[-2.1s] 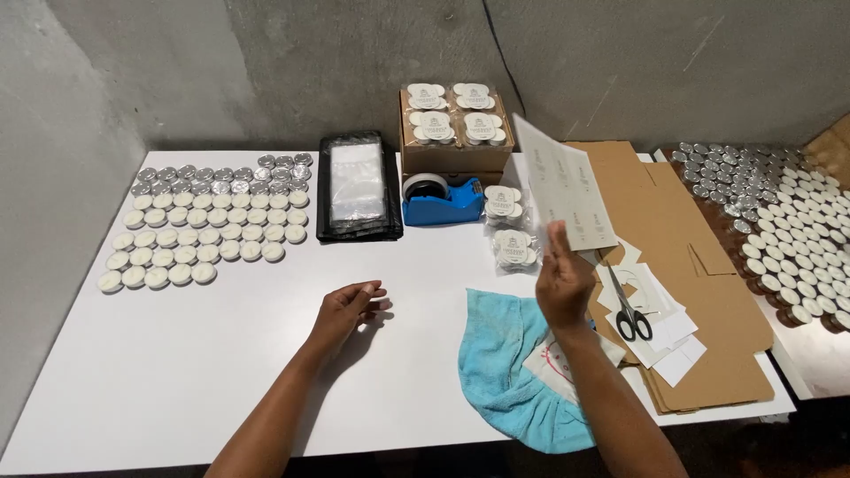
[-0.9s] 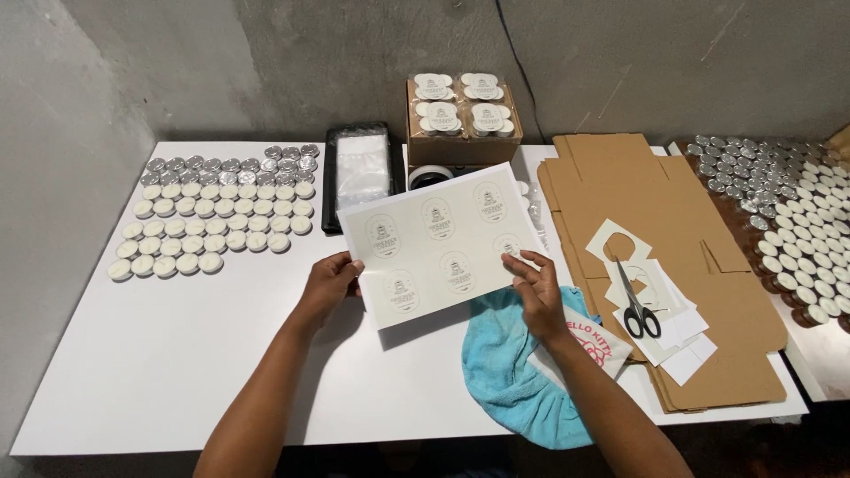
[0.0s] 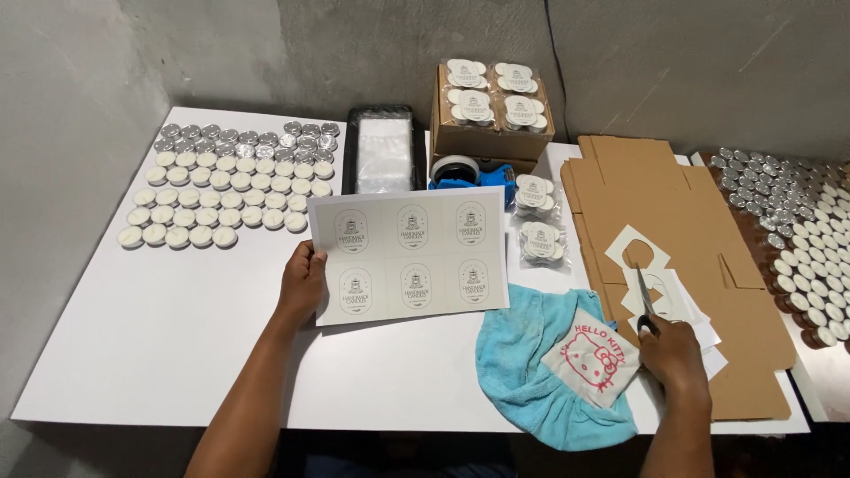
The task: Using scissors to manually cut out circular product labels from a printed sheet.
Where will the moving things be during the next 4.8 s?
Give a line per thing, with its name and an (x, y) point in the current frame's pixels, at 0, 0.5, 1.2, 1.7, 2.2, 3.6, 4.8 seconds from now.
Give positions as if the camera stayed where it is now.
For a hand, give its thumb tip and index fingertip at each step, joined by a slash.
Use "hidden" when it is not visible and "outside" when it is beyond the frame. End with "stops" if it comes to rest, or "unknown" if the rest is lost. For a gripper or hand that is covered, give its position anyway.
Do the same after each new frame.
printed label sheet: (409, 255) (411, 259) (416, 258) (411, 192) (435, 207) (438, 208) (462, 222)
black-handled scissors: (647, 307) (647, 308) (515, 349) (439, 329) (437, 307) (439, 308) (450, 302)
left hand: (320, 252)/(329, 249) (325, 255)/(326, 230) (349, 273)/(345, 241) (349, 228)/(333, 195) (368, 240)/(353, 205) (370, 242)/(355, 207) (390, 257)/(376, 219)
right hand: (647, 331)/(649, 316) (651, 330)/(655, 343) (513, 359)/(506, 331) (442, 350)/(432, 333) (436, 330)/(431, 311) (434, 332)/(433, 312) (445, 323)/(443, 306)

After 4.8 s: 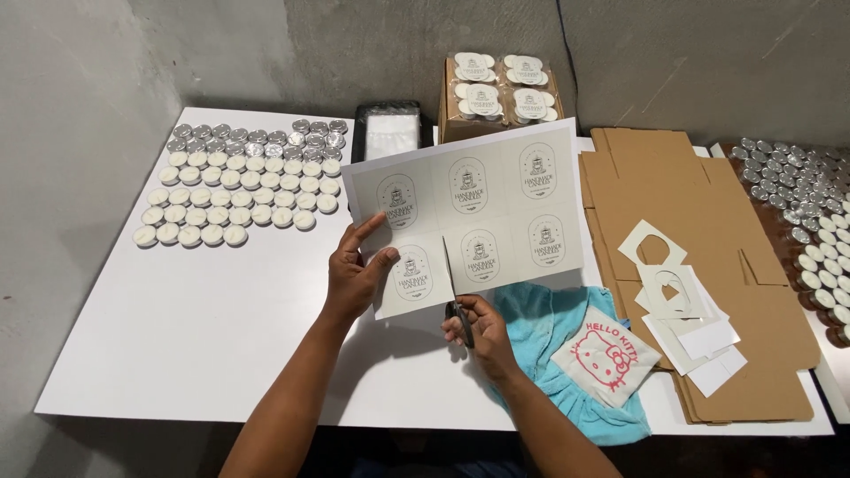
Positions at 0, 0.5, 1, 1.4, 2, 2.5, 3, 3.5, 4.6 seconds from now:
printed label sheet: (467, 216) (467, 214) (464, 214) (475, 219) (476, 220) (476, 220) (449, 236) (445, 263) (341, 148)
black-handled scissors: (456, 297) (455, 295) (452, 294) (459, 294) (458, 294) (458, 297) (461, 316) (472, 320) (446, 304)
left hand: (396, 253)/(381, 215) (393, 250)/(380, 213) (396, 251)/(381, 213) (404, 254)/(390, 216) (401, 255)/(391, 220) (401, 258)/(388, 224) (340, 225)/(355, 191) (397, 268)/(407, 246) (334, 210)/(327, 197)
right hand: (451, 319)/(450, 301) (448, 320)/(451, 300) (445, 320)/(453, 300) (450, 315)/(462, 301) (453, 313)/(459, 303) (456, 315)/(461, 312) (469, 337)/(475, 330) (483, 347)/(477, 327) (451, 327)/(439, 311)

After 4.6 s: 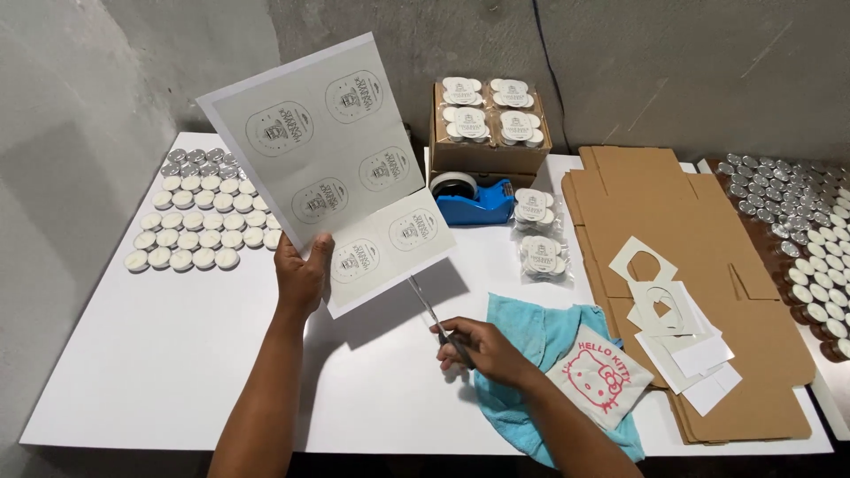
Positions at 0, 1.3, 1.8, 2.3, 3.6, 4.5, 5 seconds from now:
printed label sheet: (332, 173) (362, 191) (362, 192) (362, 191) (359, 188) (378, 208) (378, 214)
left hand: (325, 233)/(318, 221) (350, 244)/(345, 230) (347, 245)/(343, 230) (348, 245)/(345, 231) (351, 250)/(345, 237) (363, 253)/(356, 240) (363, 252)/(355, 240)

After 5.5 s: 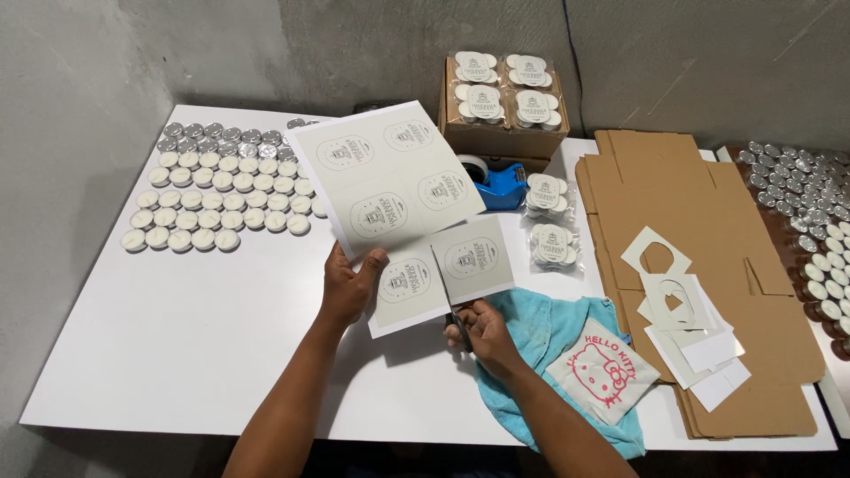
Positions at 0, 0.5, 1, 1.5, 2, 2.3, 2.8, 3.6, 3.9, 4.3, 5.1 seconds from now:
printed label sheet: (397, 211) (405, 213) (401, 212) (403, 216) (402, 214) (403, 218) (403, 219) (292, 202) (289, 216) (299, 215) (370, 237)
black-handled scissors: (450, 303) (457, 305) (456, 307) (456, 309) (456, 310) (462, 324) (460, 325) (540, 298) (566, 310) (567, 312) (569, 318)
left hand: (382, 251)/(375, 238) (389, 256)/(382, 244) (387, 255)/(381, 241) (387, 260)/(383, 244) (387, 258)/(382, 243) (387, 256)/(382, 242) (386, 255)/(382, 241) (303, 245)/(288, 226) (292, 258)/(278, 237) (299, 260)/(289, 239) (344, 282)/(342, 263)
right hand: (444, 330)/(451, 313) (452, 328)/(461, 311) (450, 329)/(460, 315) (448, 328)/(460, 313) (447, 326)/(461, 313) (448, 325)/(460, 313) (448, 326)/(459, 314) (553, 327)/(544, 304) (581, 332)/(577, 318) (579, 332)/(578, 318) (574, 290)/(566, 285)

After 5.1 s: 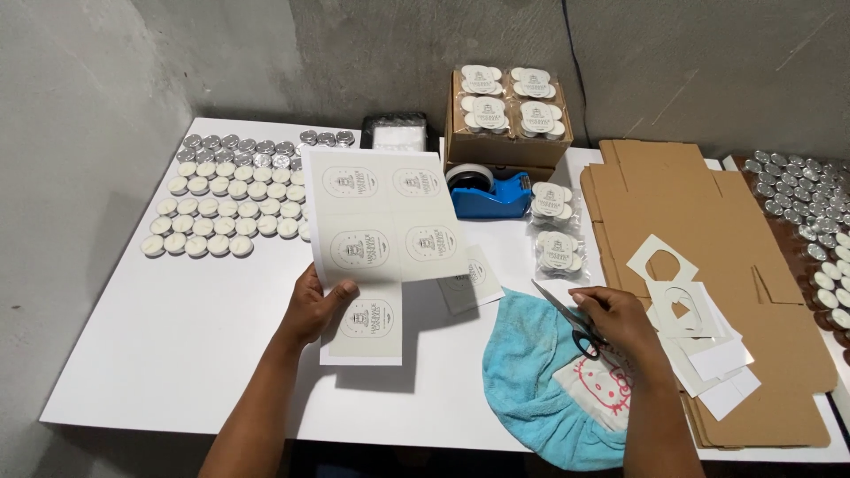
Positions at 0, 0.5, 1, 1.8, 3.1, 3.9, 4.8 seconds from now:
printed label sheet: (380, 242) (428, 265) (452, 284) (590, 207) (681, 222) stops
left hand: (354, 285)/(352, 267) (395, 302)/(397, 284) (411, 318)/(413, 299) (340, 275)/(344, 260) (369, 278)/(365, 263) (450, 286)/(421, 257) (441, 296)/(452, 260)
right hand: (580, 296)/(573, 290) (529, 265)/(516, 264) (512, 278)/(521, 278) (643, 247)/(651, 249) (657, 269)/(664, 259) (595, 337)/(585, 313) (589, 343)/(581, 315)

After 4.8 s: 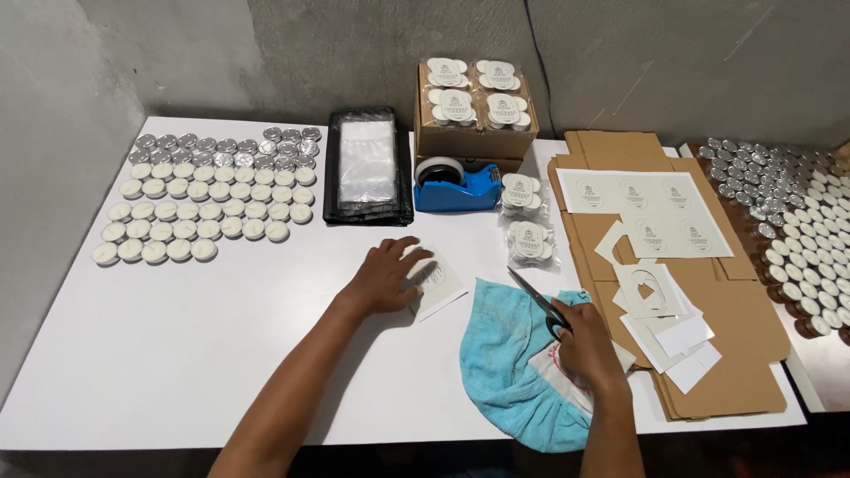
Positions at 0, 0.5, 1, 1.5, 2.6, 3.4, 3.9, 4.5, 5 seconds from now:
black-handled scissors: (546, 307) (544, 309) (549, 301) (515, 272) (430, 295) (436, 291) (439, 287) stops
single square label piece: (437, 283) (428, 284) (383, 276) (374, 268) (374, 229) (404, 245) stops
left hand: (418, 291)/(428, 254) (419, 303)/(428, 261) (363, 266)/(364, 248) (359, 272)/(361, 248) (371, 260)/(353, 231) (394, 272)/(388, 251) (404, 281)/(391, 256) stops
right hand: (564, 329)/(555, 302) (563, 329)/(553, 305) (566, 325)/(559, 302) (532, 299)/(522, 272) (436, 322)/(426, 308) (434, 316)/(428, 293) stops

